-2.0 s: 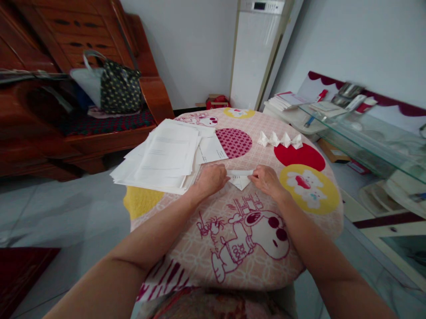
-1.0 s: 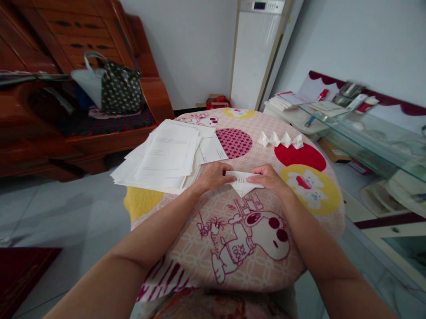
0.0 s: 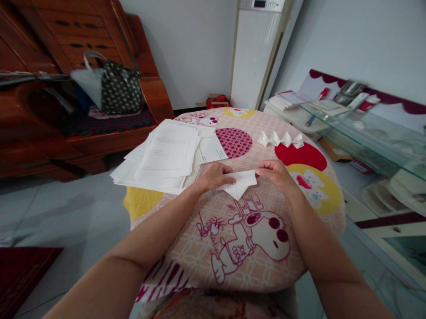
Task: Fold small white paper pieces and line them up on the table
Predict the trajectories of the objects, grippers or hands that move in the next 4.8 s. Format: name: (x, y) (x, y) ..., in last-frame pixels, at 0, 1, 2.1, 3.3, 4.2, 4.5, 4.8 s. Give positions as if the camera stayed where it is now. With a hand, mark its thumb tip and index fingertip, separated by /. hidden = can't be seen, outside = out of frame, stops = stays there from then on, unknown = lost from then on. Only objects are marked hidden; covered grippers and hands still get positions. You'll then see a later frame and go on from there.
small folded white paper: (240, 183) (241, 173) (238, 179) stops
left hand: (233, 181)/(228, 182) (234, 172)/(238, 162) (227, 180)/(226, 184) (227, 179)/(224, 180) (225, 180)/(234, 184) (228, 180)/(233, 182) (233, 182)/(234, 181)
right hand: (254, 172)/(255, 175) (246, 172)/(248, 176) (248, 184)/(250, 188) (249, 182)/(254, 185) (251, 181)/(249, 182) (245, 183)/(245, 183) (240, 183)/(244, 184)

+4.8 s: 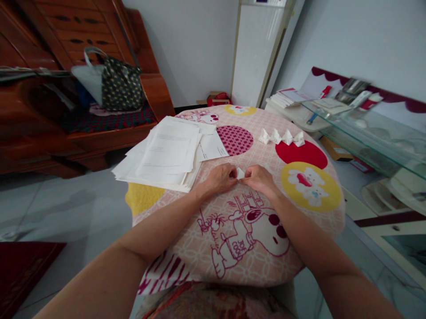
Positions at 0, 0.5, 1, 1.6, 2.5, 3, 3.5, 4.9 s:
small folded white paper: (240, 175) (239, 176) (239, 176) (242, 174) (244, 171) (241, 179) (250, 180) (242, 174)
left hand: (233, 179)/(234, 178) (227, 180)/(232, 177) (220, 179)/(233, 176) (230, 178)/(234, 171) (231, 170)/(233, 168) (237, 171)/(237, 162) (245, 183)/(247, 166) (239, 172)/(236, 166)
right hand: (240, 181)/(245, 181) (249, 183)/(249, 182) (258, 184)/(255, 183) (250, 180)/(252, 177) (254, 174)/(255, 175) (248, 178)/(247, 179) (254, 173)/(256, 178) (251, 175)/(252, 181)

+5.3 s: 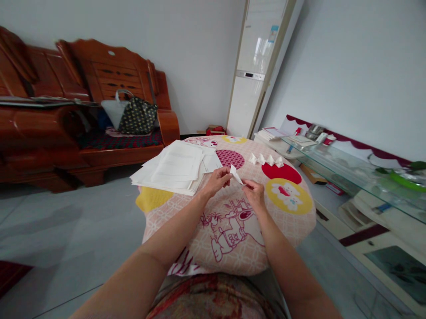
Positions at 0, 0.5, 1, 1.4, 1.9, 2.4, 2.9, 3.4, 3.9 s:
small folded white paper: (236, 175) (239, 188) (240, 187) (240, 189) (240, 189) (241, 188) (241, 189) (243, 188) (237, 185)
left hand: (233, 176)/(230, 179) (235, 189)/(236, 190) (241, 192)/(239, 186) (242, 188)/(237, 184) (240, 186)/(236, 187) (241, 183)/(238, 184) (242, 182)/(238, 186) (241, 185)/(236, 189) (230, 176)/(226, 179)
right hand: (244, 186)/(239, 182) (244, 185)/(239, 180) (245, 187)/(244, 188) (244, 185)/(246, 188) (243, 184)/(244, 189) (243, 184)/(244, 189) (247, 180)/(246, 190) (252, 180)/(252, 185) (250, 185)/(250, 185)

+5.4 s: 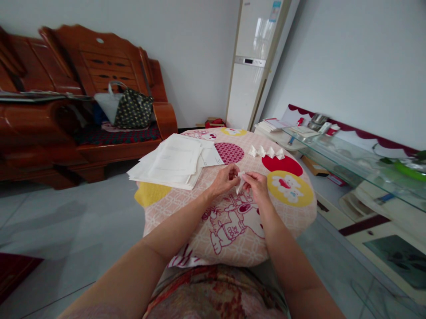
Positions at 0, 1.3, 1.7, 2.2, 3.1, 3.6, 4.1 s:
small folded white paper: (240, 183) (241, 185) (241, 185) (241, 186) (237, 190) stops
left hand: (238, 180)/(237, 175) (240, 180)/(238, 177) (240, 179)/(238, 176) (243, 179)/(240, 177) (233, 191)/(229, 191) (231, 189)/(230, 191) (232, 190)/(231, 188)
right hand: (242, 175)/(242, 178) (243, 178)/(242, 181) (243, 179)/(243, 183) (245, 177)/(246, 183) (242, 192)/(242, 191) (242, 191)/(242, 189) (241, 192)/(243, 188)

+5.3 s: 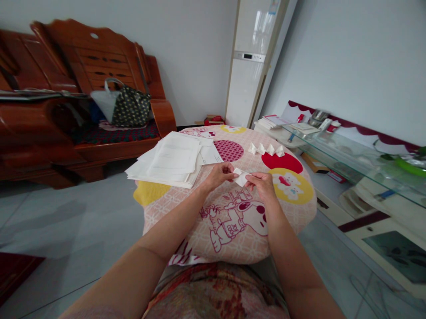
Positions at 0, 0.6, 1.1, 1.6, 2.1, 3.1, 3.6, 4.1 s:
small folded white paper: (241, 177) (241, 177) (243, 175) (241, 171) (239, 174) (235, 185) stops
left hand: (240, 176)/(232, 174) (239, 177)/(233, 174) (241, 175)/(234, 177) (239, 172)/(232, 175) (237, 171)/(231, 175) (226, 183)/(234, 180) (232, 187)/(235, 187) (231, 189)/(235, 187)
right hand: (245, 176)/(245, 181) (247, 176)/(248, 180) (250, 174)/(251, 179) (242, 179)/(243, 185) (239, 183)/(243, 189) (242, 183)/(244, 187) (243, 186)/(243, 187) (238, 192)/(239, 191)

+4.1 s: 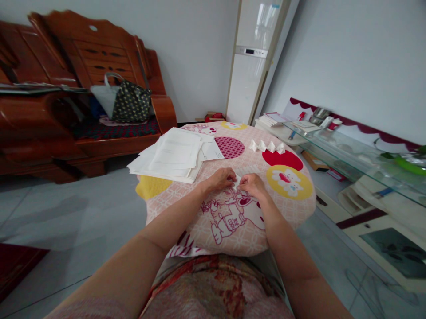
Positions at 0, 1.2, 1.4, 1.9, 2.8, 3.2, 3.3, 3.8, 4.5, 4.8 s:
left hand: (232, 184)/(235, 183) (227, 184)/(236, 182) (233, 180)/(234, 181) (235, 172)/(233, 179) (229, 182)/(235, 181) (224, 179)/(233, 181) (224, 178)/(233, 181) (227, 175)/(234, 178) (229, 176)/(228, 176) (229, 174)/(227, 176)
right hand: (239, 187)/(240, 187) (234, 187)/(238, 186) (238, 179)/(239, 183) (241, 174)/(244, 180) (244, 183)/(239, 184) (238, 188)/(237, 189) (238, 188)/(238, 189) (235, 187)/(237, 188) (238, 172)/(238, 176) (238, 175)/(240, 179)

